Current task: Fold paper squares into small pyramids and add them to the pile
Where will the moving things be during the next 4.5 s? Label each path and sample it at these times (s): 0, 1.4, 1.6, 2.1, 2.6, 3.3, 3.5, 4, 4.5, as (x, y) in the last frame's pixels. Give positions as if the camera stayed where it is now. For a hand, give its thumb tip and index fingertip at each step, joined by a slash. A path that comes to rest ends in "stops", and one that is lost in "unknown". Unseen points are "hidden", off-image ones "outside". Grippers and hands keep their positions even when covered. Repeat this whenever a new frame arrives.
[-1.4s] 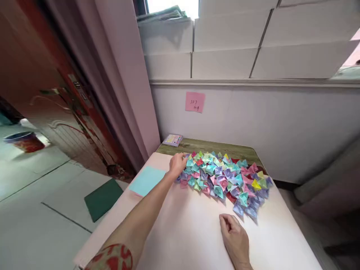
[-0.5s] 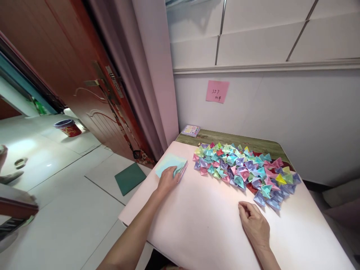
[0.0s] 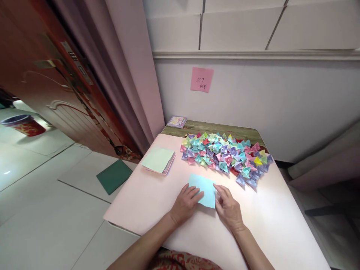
light blue paper square: (203, 191) (203, 191) (208, 180) (204, 183) (209, 187) (206, 182) (208, 186) (210, 191) (211, 193)
left hand: (196, 201)/(205, 194) (192, 191)/(189, 181) (196, 185)/(193, 187) (204, 185)/(203, 186) (209, 189)/(209, 188) (212, 191)/(208, 186) (214, 196)/(210, 192) (201, 182)/(201, 182) (206, 184)/(207, 195)
right hand: (219, 199)/(214, 185) (210, 195)/(218, 200) (212, 188)/(215, 190) (223, 199)/(221, 183) (223, 200)/(217, 192) (217, 192)/(220, 195) (216, 191)/(216, 185) (214, 194)/(213, 198) (213, 193)/(213, 195)

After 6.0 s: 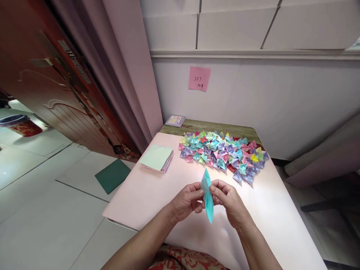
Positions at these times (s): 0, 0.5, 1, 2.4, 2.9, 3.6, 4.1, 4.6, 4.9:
light blue paper square: (208, 194) (208, 195) (209, 192) (203, 180) (206, 181) (204, 179) (204, 181) (205, 179) (205, 183)
left hand: (206, 191)/(211, 193) (205, 190)/(209, 193) (207, 189)/(205, 192) (211, 188)/(213, 197) (208, 185)/(208, 184) (206, 182)/(206, 181) (208, 186)/(209, 185) (208, 186)/(209, 182) (208, 187)/(209, 185)
right hand: (210, 186)/(209, 191) (211, 186)/(208, 191) (207, 189)/(206, 187) (209, 183)/(209, 191) (210, 182)/(209, 185) (213, 188)/(209, 183) (210, 187)/(205, 181) (210, 187)/(208, 177) (210, 186)/(208, 179)

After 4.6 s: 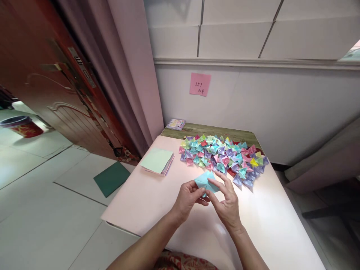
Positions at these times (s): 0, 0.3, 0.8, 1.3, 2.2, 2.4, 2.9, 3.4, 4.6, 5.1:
light blue paper square: (206, 182) (206, 186) (204, 190) (204, 193) (209, 192) (209, 193) (207, 194) (213, 197) (208, 184) (206, 183)
left hand: (208, 189)/(209, 185) (208, 190)/(210, 188) (206, 188)/(201, 191) (206, 186)/(204, 191) (205, 189)/(204, 192) (205, 188)/(205, 191) (206, 188)/(207, 187) (208, 198)/(217, 196) (211, 193)/(212, 191) (209, 190)/(208, 194)
right hand: (210, 190)/(208, 181) (210, 189)/(209, 182) (208, 188)/(206, 192) (207, 190)/(206, 193) (213, 187)/(213, 197) (213, 190)/(212, 198) (210, 194)/(207, 193) (212, 199)/(209, 194) (210, 190)/(209, 190) (212, 186)/(212, 177)

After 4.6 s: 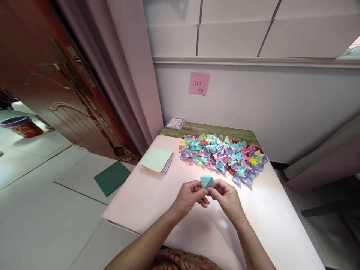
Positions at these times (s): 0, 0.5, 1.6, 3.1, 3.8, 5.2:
light blue paper square: (207, 181) (205, 181) (208, 185) (200, 178) (207, 185) (210, 188)
left hand: (210, 191)/(211, 189) (207, 187)/(207, 192) (207, 185)/(206, 193) (199, 181)/(198, 183) (205, 183)/(204, 188) (207, 190)/(208, 189)
right hand: (208, 188)/(208, 188) (210, 184)/(211, 175) (213, 181)/(213, 187) (219, 180)/(216, 175) (213, 186)/(215, 176) (216, 194)/(214, 191)

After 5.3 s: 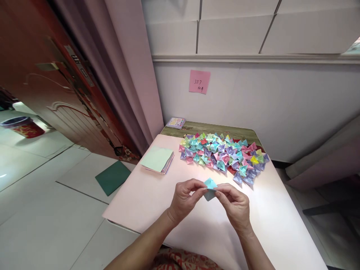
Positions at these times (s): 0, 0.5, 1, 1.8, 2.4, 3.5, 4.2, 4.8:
light blue paper square: (210, 188) (208, 188) (208, 186) (206, 187) (201, 187) (186, 206) (198, 204) (204, 209)
left hand: (207, 189)/(207, 190) (205, 183)/(202, 178) (209, 191)/(205, 183) (208, 186)/(207, 188) (205, 191)/(203, 196) (187, 200)/(192, 202) (195, 208)/(204, 199) (203, 210)/(204, 206)
right hand: (215, 193)/(214, 191) (214, 185)/(217, 181) (212, 193)/(212, 181) (211, 188)/(210, 189) (205, 188)/(204, 190) (187, 204)/(188, 201) (202, 209)/(198, 201) (206, 213)/(207, 206)

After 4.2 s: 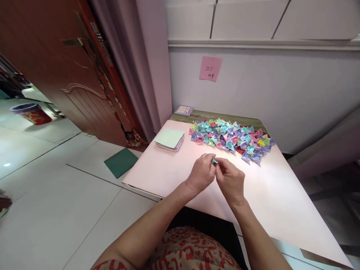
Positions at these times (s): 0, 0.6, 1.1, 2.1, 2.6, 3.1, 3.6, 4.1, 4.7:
light blue paper square: (214, 161) (221, 163) (224, 163) (234, 166) (232, 167) (229, 168) (228, 167) (227, 164) (220, 159)
left hand: (212, 165)/(219, 158) (220, 162)/(221, 160) (225, 165)/(227, 161) (231, 170)/(235, 168) (234, 167)/(232, 167) (233, 166)/(225, 156) (233, 171)/(231, 164) (226, 165)/(231, 159) (218, 159)/(221, 160)
right hand: (218, 164)/(214, 159) (223, 165)/(223, 162) (226, 171)/(227, 166) (235, 175)/(239, 166) (237, 169)/(235, 170) (232, 168)/(237, 162) (233, 166)/(229, 161) (231, 168)/(228, 160) (224, 160)/(220, 159)

